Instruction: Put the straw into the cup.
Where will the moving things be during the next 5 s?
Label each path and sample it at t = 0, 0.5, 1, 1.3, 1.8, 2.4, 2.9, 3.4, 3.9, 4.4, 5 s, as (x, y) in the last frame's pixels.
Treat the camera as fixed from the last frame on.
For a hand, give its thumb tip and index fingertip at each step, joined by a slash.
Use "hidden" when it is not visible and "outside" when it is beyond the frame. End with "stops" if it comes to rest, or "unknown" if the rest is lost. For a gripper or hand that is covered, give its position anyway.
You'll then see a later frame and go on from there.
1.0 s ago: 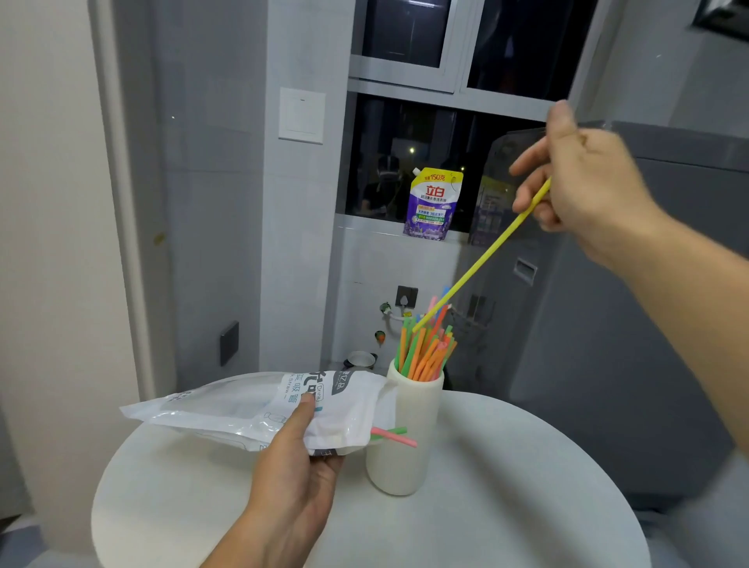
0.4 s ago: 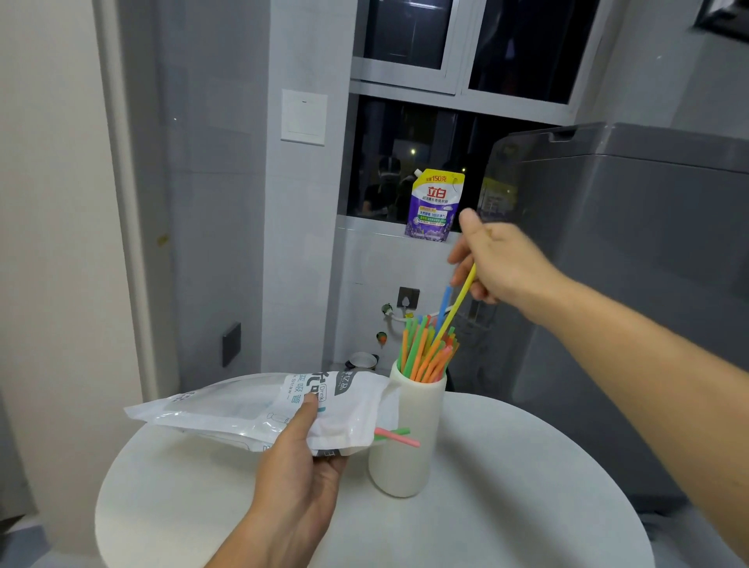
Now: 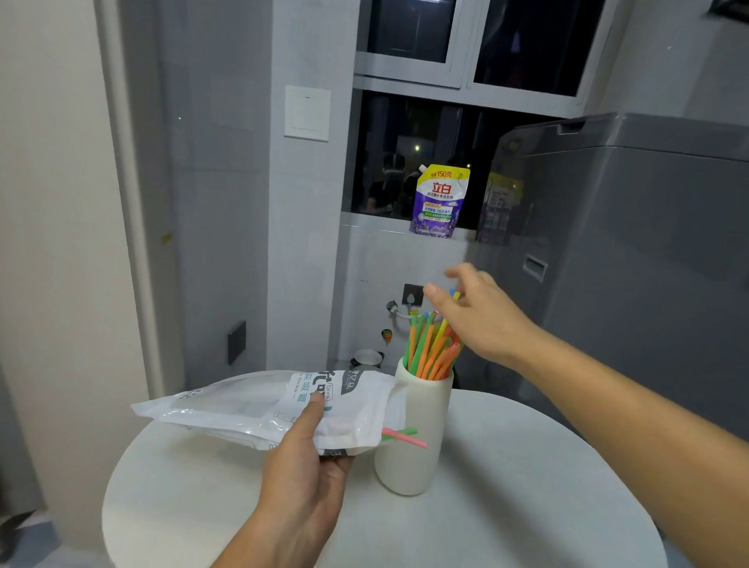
white plastic straw package: (276, 409) (277, 410) (272, 409) (266, 394) (290, 348) (307, 358) (263, 357) (238, 356) (259, 381) (245, 399) (238, 405)
green and pink straw pair: (398, 436) (398, 436) (398, 436) (410, 437) (292, 379) (303, 395) (316, 422) (330, 412) (350, 418) (420, 383) (519, 254)
left hand: (325, 392)/(325, 384) (327, 392)/(327, 383) (328, 390)/(330, 380) (327, 379)/(327, 365) (370, 408)/(359, 372) (388, 423)/(382, 410) (359, 414)/(357, 382) (346, 404)/(339, 361) (346, 400)/(341, 366) (323, 384)/(322, 364) (316, 380)/(317, 365)
right hand: (427, 283)/(441, 271) (407, 325)/(410, 296) (405, 319)/(399, 299) (479, 315)/(455, 338) (439, 433)/(392, 418) (435, 431)/(403, 436) (421, 424)/(396, 447) (432, 424)/(427, 427) (431, 408)/(422, 404) (489, 354)/(481, 359) (588, 191)/(580, 200)

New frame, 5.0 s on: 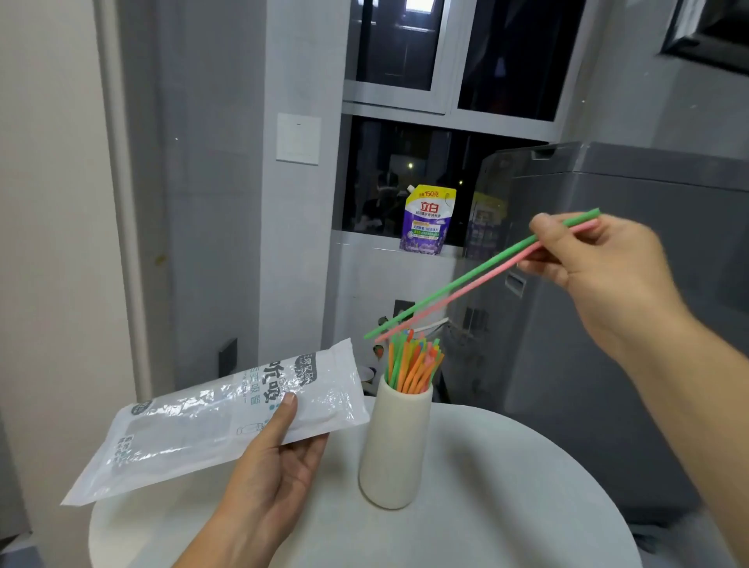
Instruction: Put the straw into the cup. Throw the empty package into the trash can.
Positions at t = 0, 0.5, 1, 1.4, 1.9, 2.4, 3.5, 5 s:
white plastic straw package: (225, 419) (228, 416) (232, 416) (232, 415) (233, 415) (237, 415) (251, 409) outside
green and pink straw pair: (482, 275) (499, 257) (505, 257) (490, 273) (469, 291) (447, 308) (399, 367) hidden
left hand: (299, 395)/(301, 380) (305, 394)/(305, 381) (308, 395)/(310, 380) (309, 396)/(311, 381) (308, 397)/(308, 382) (311, 398)/(311, 384) (320, 403)/(316, 379) outside
right hand: (538, 219)/(532, 228) (529, 189)/(533, 201) (534, 184)/(538, 196) (514, 208)/(517, 220) (483, 230)/(487, 244) (442, 258)/(451, 267) (396, 333)/(406, 306) outside

